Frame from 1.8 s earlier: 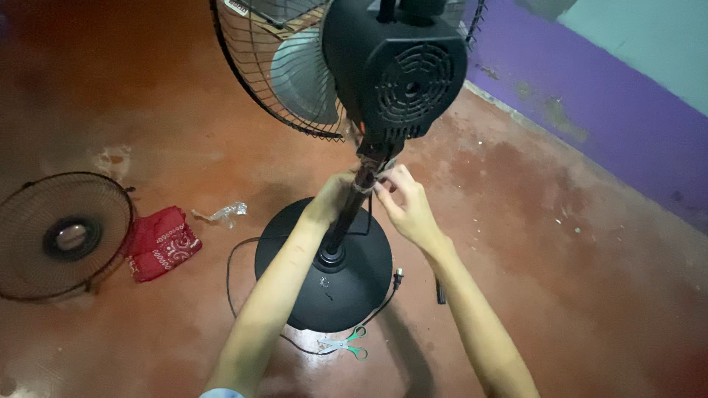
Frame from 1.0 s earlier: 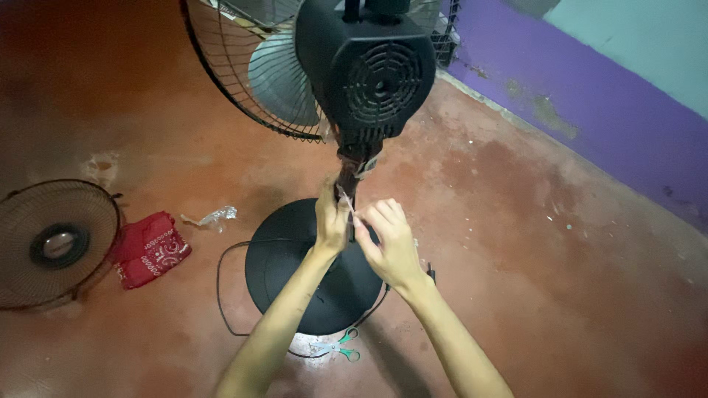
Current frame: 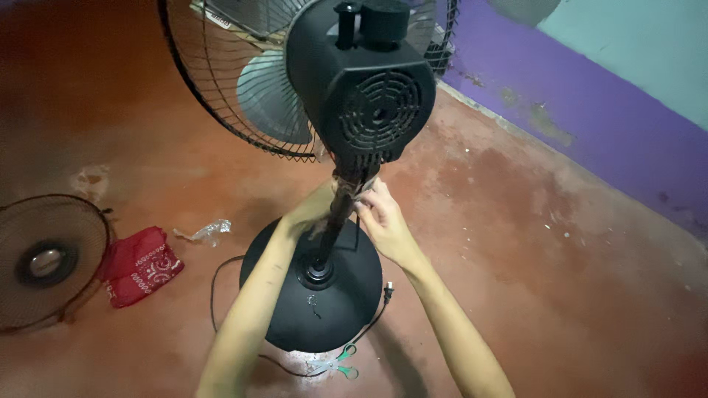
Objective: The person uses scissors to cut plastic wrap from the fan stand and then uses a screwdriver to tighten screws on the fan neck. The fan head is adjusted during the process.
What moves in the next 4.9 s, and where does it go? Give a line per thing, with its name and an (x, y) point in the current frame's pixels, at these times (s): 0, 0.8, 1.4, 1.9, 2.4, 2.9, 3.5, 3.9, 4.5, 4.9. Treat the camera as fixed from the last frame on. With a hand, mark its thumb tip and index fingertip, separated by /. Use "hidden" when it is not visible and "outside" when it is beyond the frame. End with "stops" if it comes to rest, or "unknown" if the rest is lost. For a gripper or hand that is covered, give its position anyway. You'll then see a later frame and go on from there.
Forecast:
small clear plastic wrap strip: (345, 199) (321, 245) (306, 305) (188, 229) (211, 245) stops
long clear plastic wrap strip: (354, 179) (354, 179) (354, 179) (354, 179) (354, 179) (354, 179) (346, 177) (362, 183) (367, 188) (370, 186)
left hand: (352, 200)/(353, 203) (319, 212)/(328, 199) (307, 291)/(312, 283) (201, 233)/(201, 216) (206, 237)/(203, 226) (307, 215)/(300, 202) (327, 164)/(330, 164) (339, 165)/(354, 175) (356, 202)/(359, 187) (357, 208)/(351, 170)
right hand: (357, 206)/(352, 198) (309, 290)/(312, 281) (322, 267)/(320, 259) (276, 277)/(268, 261) (283, 275)/(275, 264) (372, 247)/(369, 237) (374, 186)/(368, 173) (369, 169)/(367, 176) (375, 185)/(374, 181) (368, 177)/(360, 168)

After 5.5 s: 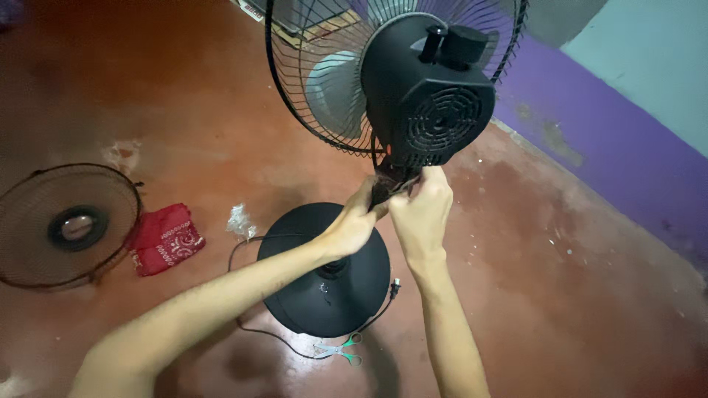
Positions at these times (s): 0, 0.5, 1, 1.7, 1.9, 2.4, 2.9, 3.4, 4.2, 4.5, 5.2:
long clear plastic wrap strip: (398, 188) (404, 184) (409, 187) (414, 181) (411, 185) (406, 186) (419, 178) (421, 184) (403, 207) (407, 212) (405, 201)
left hand: (390, 201)/(395, 180) (388, 199)/(387, 182) (397, 206)/(392, 175) (409, 183)/(409, 181) (411, 187)/(405, 193) (410, 186)/(402, 194) (406, 190)/(393, 203) (393, 195)/(392, 195) (387, 197)/(384, 207) (391, 197)/(387, 205) (387, 195)/(393, 185)
right hand: (409, 185)/(411, 165) (420, 205)/(413, 192) (426, 206)/(433, 182) (418, 191)/(416, 191) (420, 198)/(418, 199) (410, 210)/(406, 200) (435, 186)/(427, 174) (420, 192)/(415, 170) (411, 238)/(405, 206) (409, 238)/(405, 214) (406, 201)/(409, 185)

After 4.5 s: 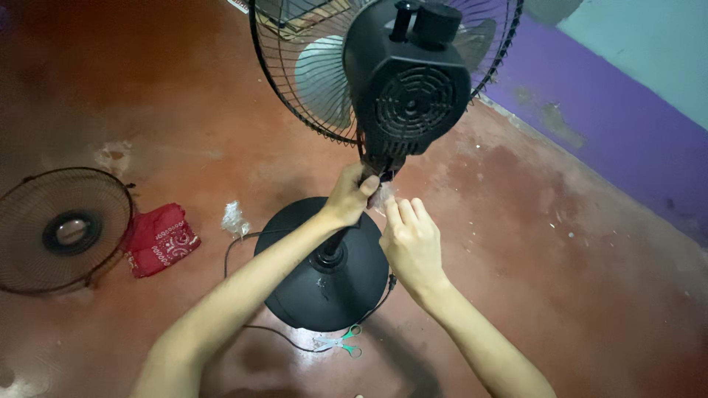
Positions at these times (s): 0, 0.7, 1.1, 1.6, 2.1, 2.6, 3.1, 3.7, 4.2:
long clear plastic wrap strip: (384, 196) (381, 185) (373, 177) (345, 173) (329, 243) (258, 261) (230, 215) (229, 224) (229, 224)
black-handled screwdriver: (430, 281) (430, 281) (430, 281) (430, 281) (430, 281) (430, 281) (430, 281) (432, 279) (421, 230)
left hand: (372, 183)/(372, 193) (369, 182)/(375, 171) (354, 172)/(367, 169) (348, 171)/(347, 169) (317, 248)/(332, 243) (260, 227)/(257, 218) (247, 231)/(248, 219) (371, 253)/(377, 229) (363, 167)/(372, 154)
right hand: (394, 224)/(388, 200) (389, 186)/(391, 171) (375, 172)/(379, 163) (362, 194)/(380, 176) (350, 190)/(366, 181) (348, 207)/(367, 186) (346, 326)/(342, 318) (430, 272)/(441, 275) (420, 241)/(416, 233)

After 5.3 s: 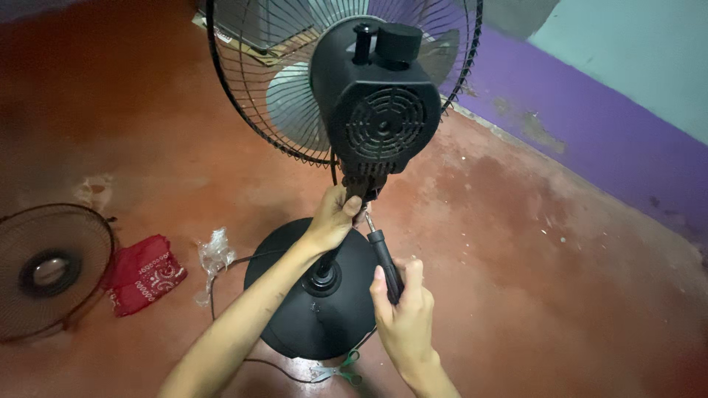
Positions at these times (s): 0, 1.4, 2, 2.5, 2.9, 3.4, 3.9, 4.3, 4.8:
black-handled screwdriver: (384, 260) (392, 239) (391, 241) (385, 235) (381, 240) (386, 239) (386, 237) (383, 231) (389, 232)
right hand: (378, 270)/(394, 266) (391, 239)/(387, 237) (385, 243)/(390, 238) (385, 248)/(389, 231) (376, 248)/(385, 239) (383, 245)/(383, 243) (377, 230)/(391, 245) (374, 236)/(387, 252) (372, 233)/(388, 241)

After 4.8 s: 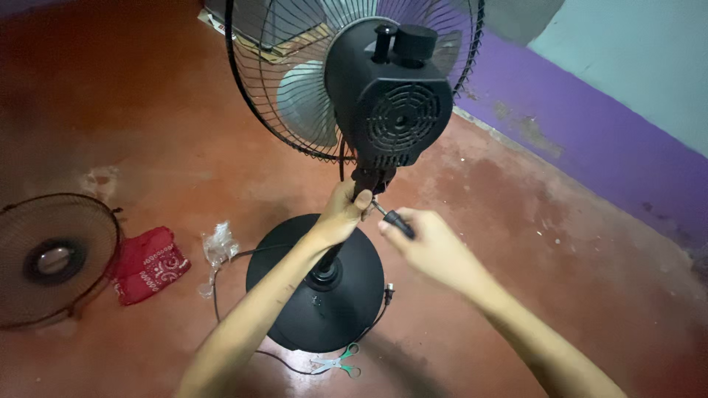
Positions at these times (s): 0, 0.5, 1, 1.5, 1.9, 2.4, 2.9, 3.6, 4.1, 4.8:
left hand: (366, 197)/(366, 206) (366, 195)/(367, 205) (364, 199)/(361, 207) (364, 197)/(364, 204) (366, 195)/(364, 203) (368, 197)/(362, 207) (367, 200)/(362, 210) (366, 200)/(363, 207) (382, 209)/(376, 205) (362, 193)/(378, 195)
right hand: (381, 226)/(396, 235) (388, 212)/(394, 235) (380, 218)/(396, 240) (375, 218)/(392, 244) (385, 228)/(392, 209) (381, 232)/(401, 241) (386, 217)/(393, 244) (397, 228)/(406, 235) (390, 239)/(400, 227) (398, 263)/(411, 234)

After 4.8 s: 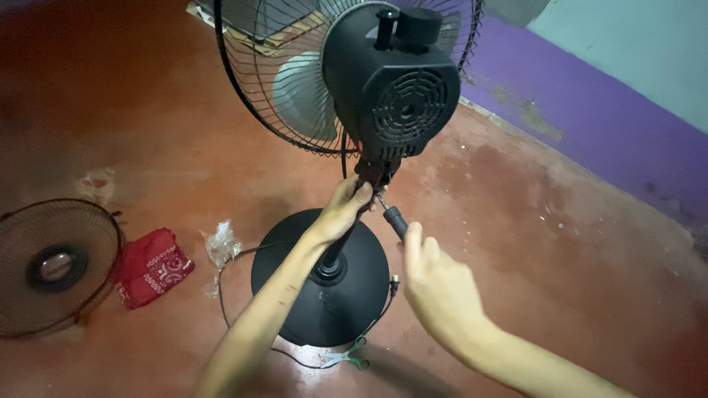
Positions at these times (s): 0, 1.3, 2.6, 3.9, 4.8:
left hand: (367, 187)/(382, 188) (394, 227)/(377, 218) (354, 159)/(384, 181) (362, 168)/(381, 179) (364, 171)/(382, 182)
right hand: (406, 256)/(418, 227) (423, 235)/(397, 246) (416, 247)/(421, 223) (399, 228)/(387, 230) (389, 227)/(402, 234)

